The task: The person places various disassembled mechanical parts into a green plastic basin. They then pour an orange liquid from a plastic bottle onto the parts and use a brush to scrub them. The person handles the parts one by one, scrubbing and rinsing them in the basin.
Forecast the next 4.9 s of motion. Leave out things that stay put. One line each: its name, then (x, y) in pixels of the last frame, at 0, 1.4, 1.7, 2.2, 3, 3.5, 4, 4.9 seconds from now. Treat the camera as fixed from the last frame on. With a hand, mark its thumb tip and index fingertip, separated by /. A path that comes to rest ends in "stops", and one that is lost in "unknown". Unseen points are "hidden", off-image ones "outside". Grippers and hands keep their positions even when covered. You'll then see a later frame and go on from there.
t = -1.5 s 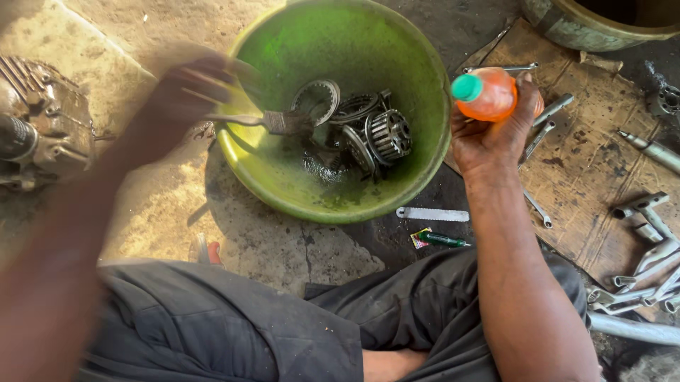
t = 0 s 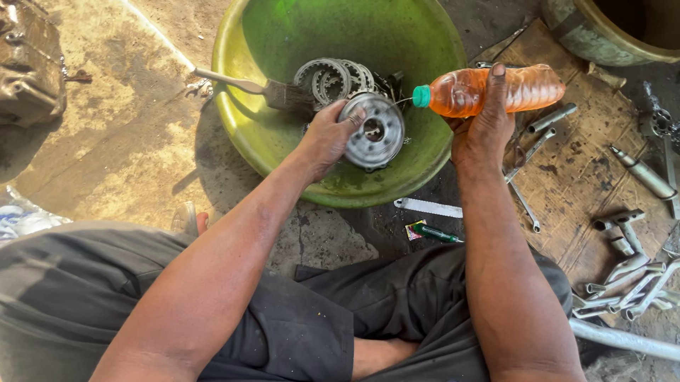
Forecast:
plastic bottle of orange liquid with green cap: (491, 90) (479, 91) (479, 91) (483, 90) (483, 89) (478, 88) (471, 86) (485, 81)
round silver clutch pressure plate: (371, 129) (363, 141) (373, 135) (371, 140) (359, 153) (373, 154) stops
left hand: (365, 112)/(370, 111) (380, 124)/(373, 112) (368, 115)/(375, 112) (371, 130)/(366, 111) (358, 122)/(361, 122) (373, 134)/(382, 125) (378, 129)/(383, 120) (383, 133)/(387, 121)
right hand: (500, 73)/(488, 74) (485, 72)/(476, 77) (486, 72)/(476, 76) (497, 71)/(478, 73) (495, 70)/(477, 73) (484, 70)/(469, 74) (470, 69)/(469, 71) (478, 68)/(485, 62)

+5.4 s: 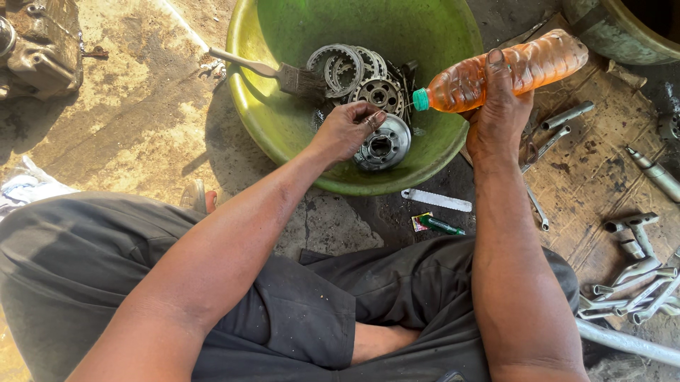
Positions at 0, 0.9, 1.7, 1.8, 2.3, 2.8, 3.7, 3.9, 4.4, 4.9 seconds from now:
round silver clutch pressure plate: (381, 142) (388, 144) (391, 143) (387, 144) (387, 147) (394, 146) (396, 142) (393, 144) (401, 140) (386, 143)
left hand: (383, 120)/(386, 117) (384, 127)/(388, 114) (391, 123)/(400, 113) (392, 121)/(398, 114) (391, 117)/(395, 112) (394, 126)/(400, 116) (388, 131)/(396, 113) (392, 131)/(403, 114) (395, 127)/(405, 110) (383, 116)/(392, 117)
right hand: (496, 58)/(505, 53) (493, 59)/(501, 52) (488, 60)/(499, 51) (491, 60)/(503, 50) (488, 59)/(500, 50) (484, 60)/(509, 48) (482, 62)/(505, 49) (476, 63)/(501, 47) (475, 60)/(499, 45) (480, 60)/(518, 42)

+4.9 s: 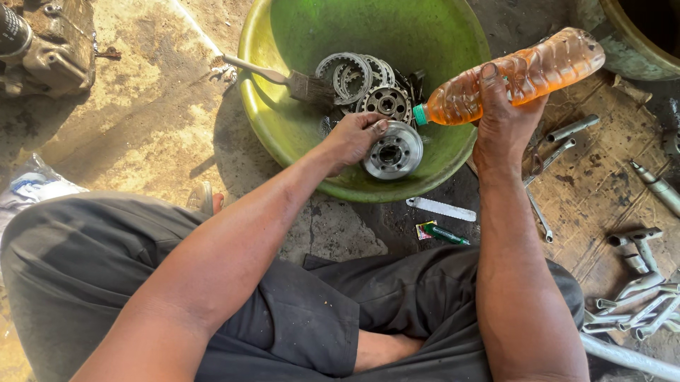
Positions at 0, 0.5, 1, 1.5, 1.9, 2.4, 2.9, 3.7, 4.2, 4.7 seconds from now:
plastic bottle of orange liquid with green cap: (511, 79) (513, 77) (516, 76) (518, 75) (515, 74) (519, 74) (530, 73) (541, 73) (521, 82) (528, 79)
round silver clutch pressure plate: (392, 151) (400, 151) (400, 153) (395, 148) (404, 146) (403, 153) (402, 145) (376, 123) (380, 146) (376, 152)
left hand: (390, 124)/(398, 125) (393, 140)/(409, 120) (389, 127)/(400, 125) (394, 135)/(403, 112) (394, 148)/(401, 117) (392, 157)/(409, 121) (393, 142)/(399, 114) (361, 94)/(362, 97) (374, 110)/(399, 114) (384, 128)/(392, 125)
right hand: (489, 72)/(527, 56) (492, 71)/(530, 55) (493, 70)/(530, 54) (493, 70)/(529, 54) (489, 73)/(533, 50) (493, 70)/(529, 51) (499, 70)/(552, 53) (512, 69)/(568, 53) (542, 61)/(518, 59) (519, 69)/(528, 59)

